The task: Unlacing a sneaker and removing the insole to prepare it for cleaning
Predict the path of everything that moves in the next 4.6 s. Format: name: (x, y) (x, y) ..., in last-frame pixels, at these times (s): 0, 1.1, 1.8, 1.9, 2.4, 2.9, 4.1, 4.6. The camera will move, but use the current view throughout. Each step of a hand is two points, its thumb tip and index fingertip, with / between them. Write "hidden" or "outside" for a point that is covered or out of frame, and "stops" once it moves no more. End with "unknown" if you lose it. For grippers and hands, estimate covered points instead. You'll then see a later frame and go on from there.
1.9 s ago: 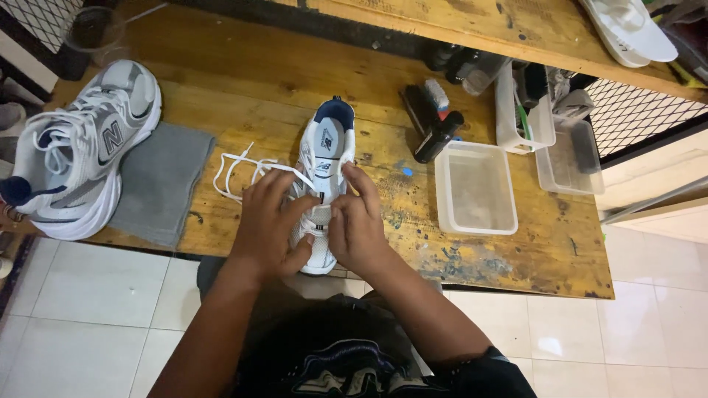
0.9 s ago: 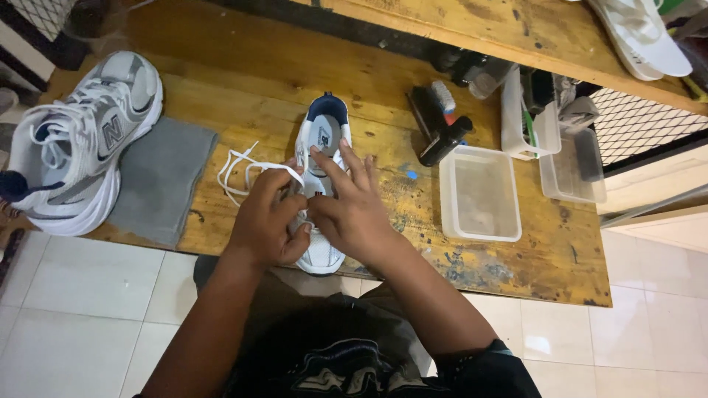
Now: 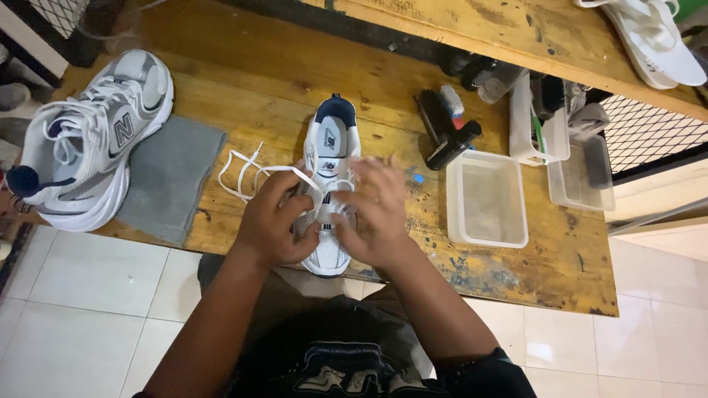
white shoelace: (306, 180) (323, 194) (317, 188) (319, 187) (330, 197) (326, 191) (333, 194) (322, 192)
right hand: (332, 215)/(330, 201) (396, 175)/(394, 183) (326, 205)/(322, 193) (325, 208)/(326, 203) (391, 180)/(390, 185) (338, 201)/(340, 191) (395, 173)/(392, 169) (325, 208)/(326, 199)

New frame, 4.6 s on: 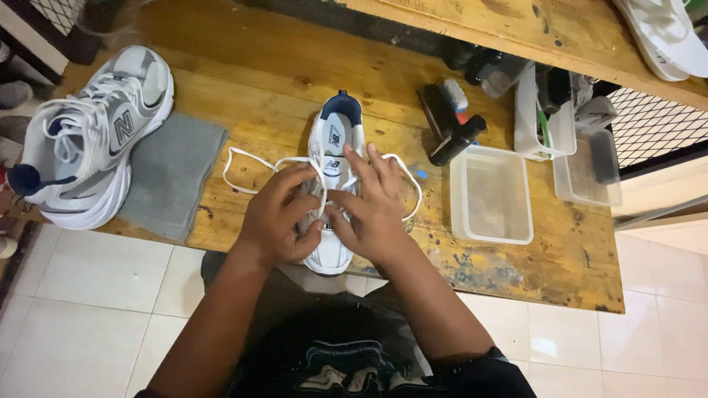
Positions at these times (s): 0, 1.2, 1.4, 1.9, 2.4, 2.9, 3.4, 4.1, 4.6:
white shoelace: (323, 190) (323, 197) (323, 199) (323, 196) (327, 196) (329, 196) (334, 210) (336, 218) (313, 187)
left hand: (322, 218)/(317, 205) (308, 213)/(303, 214) (301, 211)/(299, 216) (314, 217)/(310, 198) (319, 217)/(316, 202) (316, 216)/(320, 203) (311, 215)/(300, 208) (321, 238)/(320, 228) (333, 239)/(328, 231)
right hand: (326, 206)/(327, 197) (327, 207)/(332, 207) (325, 207)/(328, 206) (326, 207)/(330, 206) (329, 209)/(334, 206) (332, 207)/(339, 208) (368, 186)/(367, 204) (342, 231)/(350, 186) (317, 294)/(318, 206)

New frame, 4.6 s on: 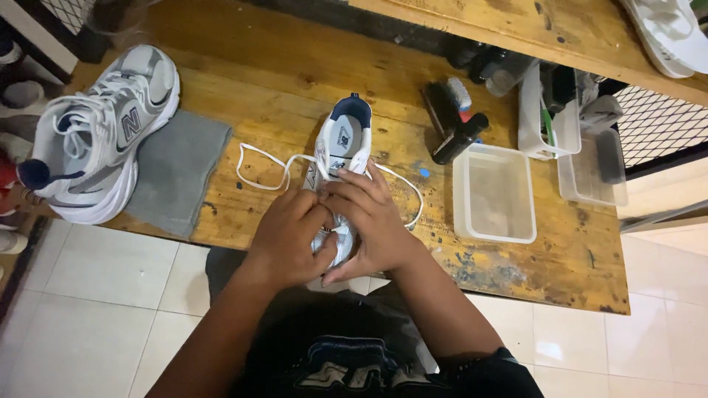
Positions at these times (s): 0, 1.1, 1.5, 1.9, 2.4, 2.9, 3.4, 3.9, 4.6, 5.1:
white and navy sneaker: (338, 182) (336, 171) (339, 168) (342, 169) (344, 169) (346, 167) (347, 169) (344, 169) stops
white shoelace: (314, 184) (329, 186) (333, 182) (330, 171) (334, 170) (333, 171) (341, 179) (336, 177) (337, 184) (339, 193)
left hand: (334, 235)/(329, 227) (330, 214)/(330, 221) (332, 206)/(329, 212) (352, 214)/(342, 210) (351, 209)/(349, 218) (349, 216)/(337, 214) (347, 231)/(348, 226) (348, 216)/(335, 223) (342, 228)/(343, 242) (343, 244)/(350, 266)
right hand: (317, 289)/(320, 202) (322, 263)/(329, 194) (325, 227)/(333, 181) (343, 215)/(343, 176) (336, 213)/(343, 175) (342, 210)/(346, 176) (332, 224)/(347, 177) (343, 212)/(347, 174) (328, 219)/(344, 175) (329, 217)/(343, 173)

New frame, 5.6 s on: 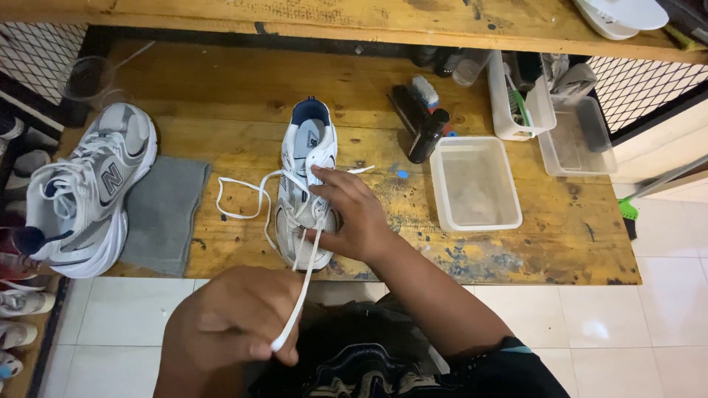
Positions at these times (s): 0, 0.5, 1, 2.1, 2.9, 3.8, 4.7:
white shoelace: (306, 238) (298, 201) (301, 198) (287, 215) (312, 199) (288, 204) (284, 212)
left hand: (270, 352)/(293, 362) (328, 231)/(311, 230) (326, 232)/(318, 240) (242, 184)/(235, 185) (297, 227)/(302, 218) (267, 214)/(276, 214) (291, 236)/(291, 221)
right hand: (304, 236)/(312, 189) (308, 221)/(311, 189) (308, 220)/(310, 188) (330, 201)/(323, 199) (368, 182)/(377, 157) (298, 242)/(315, 224) (297, 241)/(314, 225)

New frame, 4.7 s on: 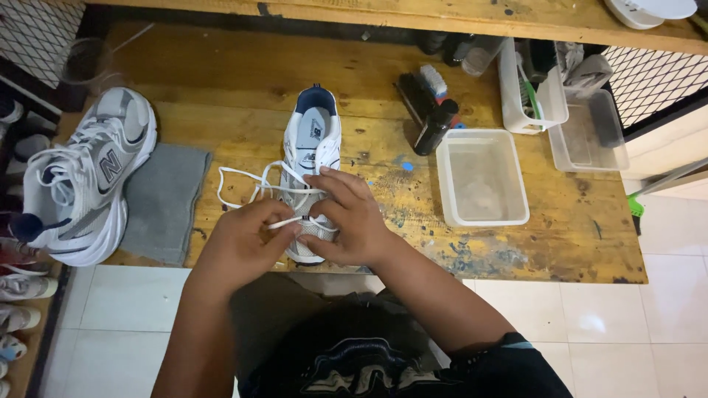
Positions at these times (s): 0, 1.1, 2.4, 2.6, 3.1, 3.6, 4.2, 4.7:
white shoelace: (285, 205) (273, 216) (253, 222) (245, 233) (259, 213) (285, 192) (267, 204) (269, 185)
left hand: (292, 229)/(292, 214) (216, 265)/(236, 271) (103, 279)/(152, 222) (71, 281)/(52, 297) (207, 211)/(216, 205) (291, 217)/(294, 204) (217, 193)/(214, 191) (297, 233)/(285, 209)
right hand: (298, 234)/(315, 218) (300, 237)/(313, 218) (301, 237)/(313, 221) (301, 236)/(313, 219) (307, 226)/(313, 218) (302, 222)/(310, 216) (306, 223)/(311, 216) (302, 214)/(297, 205)

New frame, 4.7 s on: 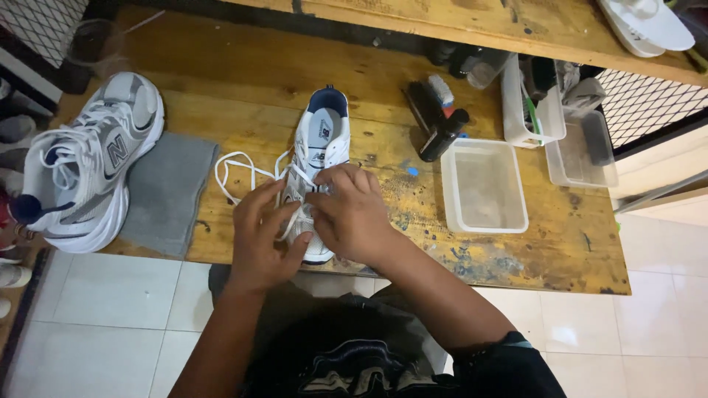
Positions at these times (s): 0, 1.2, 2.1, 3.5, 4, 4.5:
white shoelace: (282, 179) (307, 181) (289, 189) (298, 186) (324, 186) (305, 185)
left hand: (308, 229)/(299, 204) (307, 233)/(314, 226) (336, 266)/(319, 238) (338, 256)/(323, 236) stops
right hand: (313, 211)/(309, 201) (368, 149)/(367, 147) (319, 204)/(325, 206) (322, 199)/(327, 204) (398, 161)/(399, 164) (319, 202)/(327, 204)

